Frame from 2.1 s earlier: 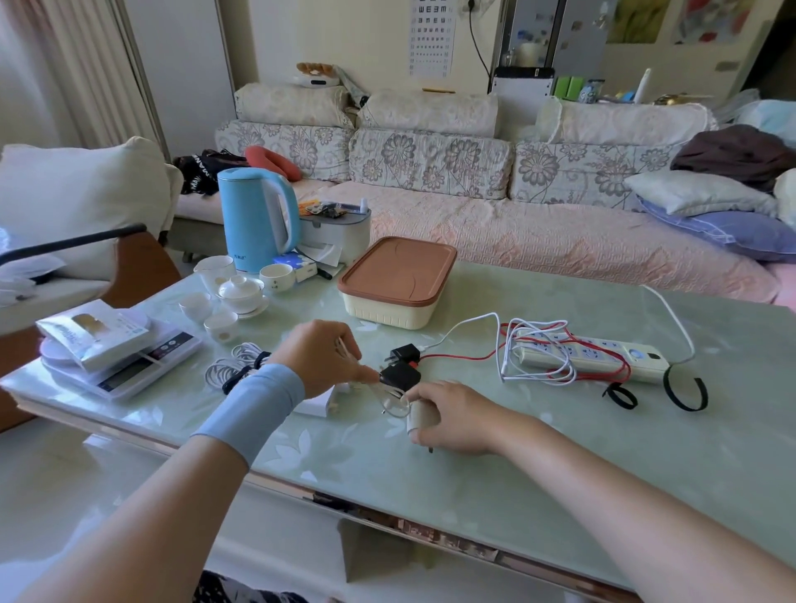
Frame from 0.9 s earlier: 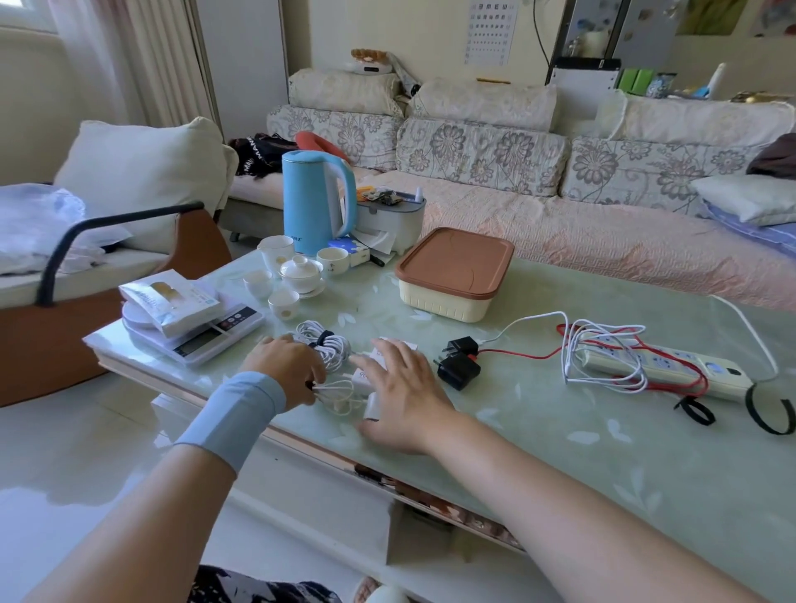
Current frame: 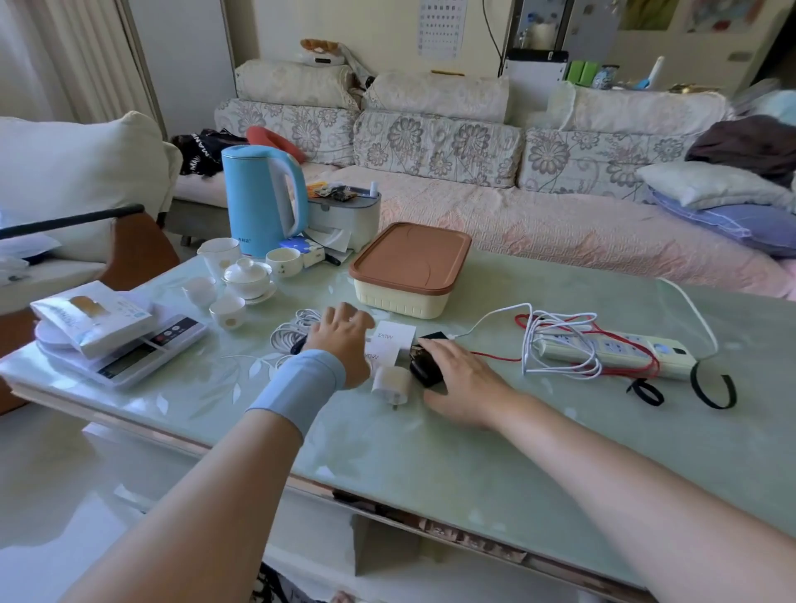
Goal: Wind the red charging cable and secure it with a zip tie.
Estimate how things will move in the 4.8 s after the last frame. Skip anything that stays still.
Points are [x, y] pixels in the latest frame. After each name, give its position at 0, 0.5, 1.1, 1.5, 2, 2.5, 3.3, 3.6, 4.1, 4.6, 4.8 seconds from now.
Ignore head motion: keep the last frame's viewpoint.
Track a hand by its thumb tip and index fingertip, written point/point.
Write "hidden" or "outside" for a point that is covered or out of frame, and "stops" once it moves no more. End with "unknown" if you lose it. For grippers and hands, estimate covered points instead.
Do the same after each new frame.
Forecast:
white charger with bundled white cable: [379, 379] [315, 369] stops
red charging cable with black adapter: [504, 358] [483, 429] [551, 398] [550, 413] [542, 386] [589, 395] [507, 408] [519, 391] [479, 385] [508, 402] [498, 412]
loose white cable with small black adapter: [556, 342] [556, 342] [566, 340] [547, 327] [567, 341] [552, 343] [564, 348] [554, 349] [562, 346] [575, 357] [569, 357]
left hand: [360, 357]/[372, 320] [494, 402]/[495, 397] [570, 395]/[581, 376] [516, 325]/[522, 320] [554, 346]/[570, 348] [524, 313]/[527, 307] [551, 344]/[581, 357] [584, 299]/[565, 305] [496, 299]/[507, 296] [621, 317]/[587, 331] [601, 295]/[576, 309]
right hand: [420, 389]/[420, 339] [514, 440]/[499, 413] [587, 409]/[598, 403] [625, 420]/[599, 425] [593, 393]/[581, 398] [630, 342]/[669, 372] [594, 362]/[585, 326] [582, 348]/[575, 343] [603, 336]/[603, 338] [613, 324]/[617, 335] [599, 340]/[606, 352]

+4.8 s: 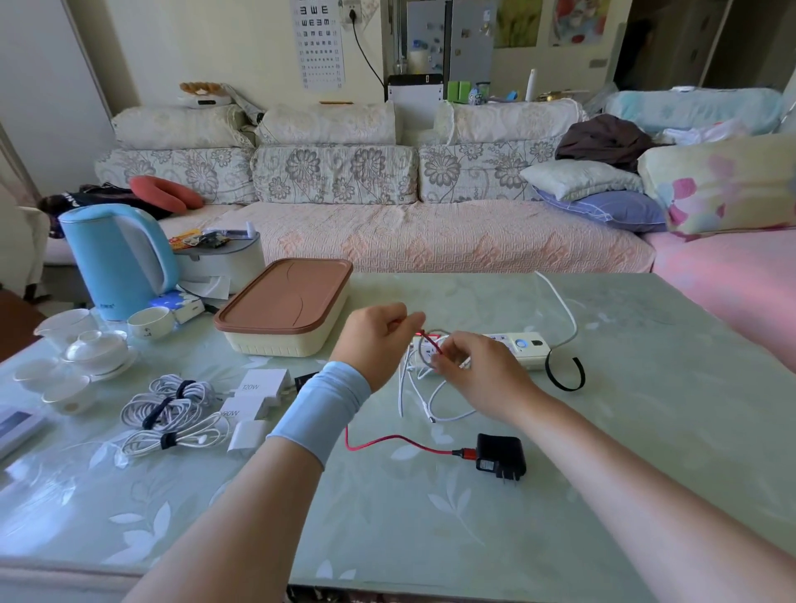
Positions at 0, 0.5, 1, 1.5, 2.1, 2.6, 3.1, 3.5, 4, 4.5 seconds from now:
red charging cable with black adapter: [388, 436] [393, 431] [383, 427] [380, 428] [355, 448] [349, 461] [299, 483] [292, 485] [303, 484] [324, 485]
loose white cable with small black adapter: [423, 373] [426, 365] [426, 370] [422, 358] [382, 358] [372, 355] [380, 352] [377, 354] [408, 331] [408, 331]
left hand: [419, 315]/[387, 336] [376, 272]/[362, 309] [372, 335]/[395, 308] [396, 321]/[399, 330] [342, 332]/[343, 353] [319, 342]/[317, 358] [265, 346]/[285, 355] [283, 332]/[293, 354] [317, 321]/[312, 348] [233, 352]/[276, 317]
right hand: [434, 355]/[442, 365] [454, 345]/[449, 354] [450, 352]/[458, 361] [432, 355]/[429, 337] [402, 331]/[388, 304] [364, 350]/[345, 336] [421, 330]/[391, 316] [400, 325]/[361, 326] [355, 383]/[320, 386] [334, 346]/[344, 368]

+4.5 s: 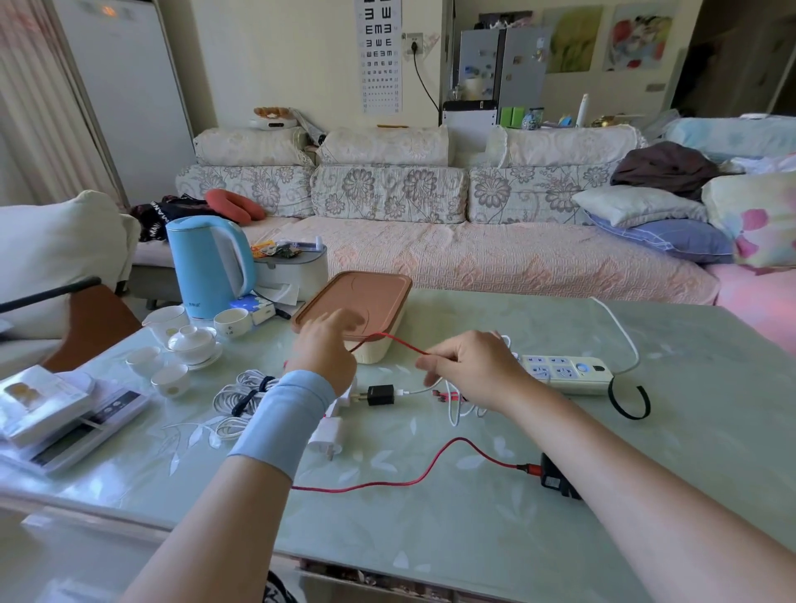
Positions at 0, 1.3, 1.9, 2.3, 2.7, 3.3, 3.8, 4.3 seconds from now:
red charging cable with black adapter: [398, 482] [433, 468] [478, 466] [479, 474] stops
black velcro cable tie: [573, 407] [573, 407] [573, 407] [569, 407] [545, 391] [543, 398] [530, 409] hidden
left hand: [327, 353]/[363, 324] [476, 455]/[475, 445] [520, 411]/[511, 393] [515, 386]/[515, 393] [531, 401]/[552, 383] [539, 398]/[541, 407] [509, 408]/[518, 403] [502, 404]/[485, 391]
right hand: [417, 354]/[423, 375] [506, 472]/[509, 475] [556, 462]/[545, 458] [580, 417]/[589, 425] [551, 384]/[548, 391] [537, 381]/[540, 391] [535, 404]/[558, 417] [554, 408]/[529, 378]

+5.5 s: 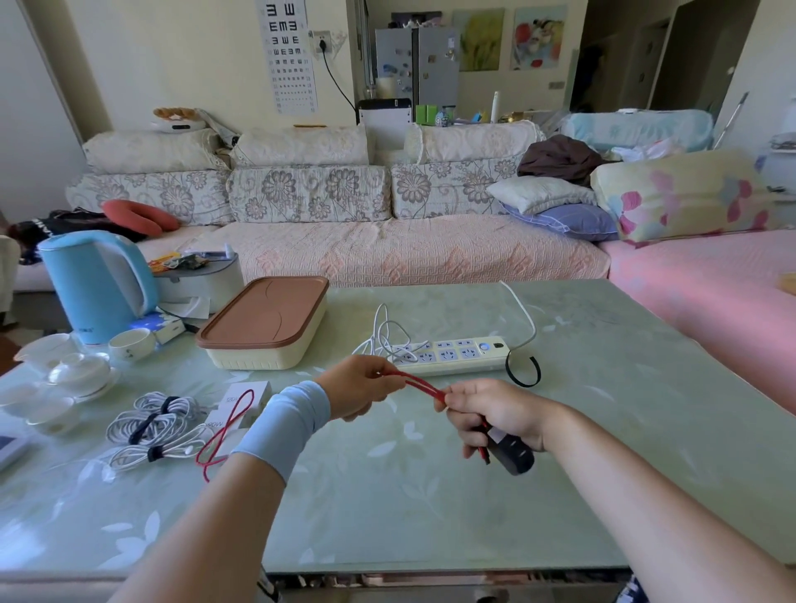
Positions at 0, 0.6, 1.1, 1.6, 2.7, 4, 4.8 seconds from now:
red charging cable with black adapter: [425, 388] [432, 356] [429, 384] [446, 369] [441, 356] [426, 365] [430, 353]
left hand: [401, 380]/[399, 391] [408, 293]/[416, 315] [400, 339]/[383, 362] [409, 356]/[393, 368] [420, 354]/[419, 370] [398, 323]/[395, 332] [423, 321]/[434, 336]
right hand: [445, 401]/[440, 412] [407, 388]/[414, 394] [438, 417]/[457, 431] [453, 381]/[503, 397] [450, 370]/[459, 387] [418, 384]/[433, 403] [444, 360]/[434, 379]

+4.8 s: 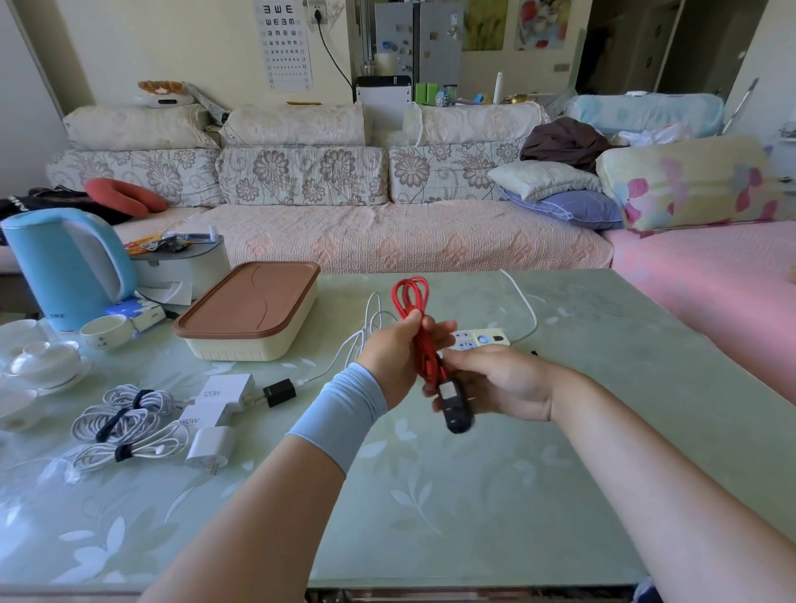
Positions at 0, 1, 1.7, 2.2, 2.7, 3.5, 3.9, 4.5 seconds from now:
red charging cable with black adapter: [425, 348] [401, 355] [385, 368] [424, 371] [426, 351] [431, 392] stops
black velcro cable tie: hidden [451, 367] [465, 358] [422, 344] [427, 345] [428, 369] stops
left hand: [418, 313]/[430, 330] [431, 352]/[426, 356] [403, 344]/[411, 356] [432, 365]/[434, 376] [421, 324]/[419, 347] [440, 366]/[430, 393] [430, 368]/[423, 389] [426, 366]/[424, 387]
right hand: [440, 357]/[429, 378] [444, 353]/[444, 361] [455, 351]/[446, 356] [426, 348]/[431, 361] [433, 347]/[427, 363] [463, 366]/[440, 362] [440, 371]/[436, 359] [439, 361]/[436, 363]

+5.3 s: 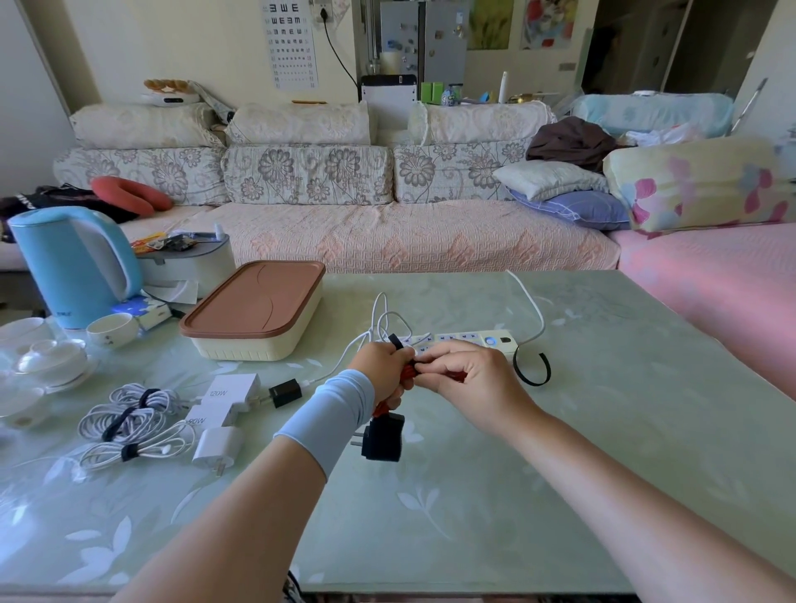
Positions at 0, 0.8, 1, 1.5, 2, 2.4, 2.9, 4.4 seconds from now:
red charging cable with black adapter: [408, 375] [427, 371] [423, 369] [425, 371] [424, 369] [429, 373] [428, 368] [433, 384]
black velcro cable tie: [402, 352] [428, 354] [423, 345] [432, 358] [435, 364] [446, 376] [440, 363] [446, 383]
left hand: [410, 351]/[409, 370] [429, 346]/[427, 368] [426, 338]/[422, 361] [442, 342]/[439, 362] [447, 342]/[436, 358] [441, 353]/[435, 384] [428, 361]/[438, 379] [436, 378]/[444, 395]
right hand: [419, 377]/[415, 370] [441, 376]/[444, 363] [428, 368]/[439, 350] [439, 374]/[449, 364] [437, 369]/[449, 361] [444, 360]/[462, 339] [500, 357]/[456, 344] [447, 378]/[429, 376]

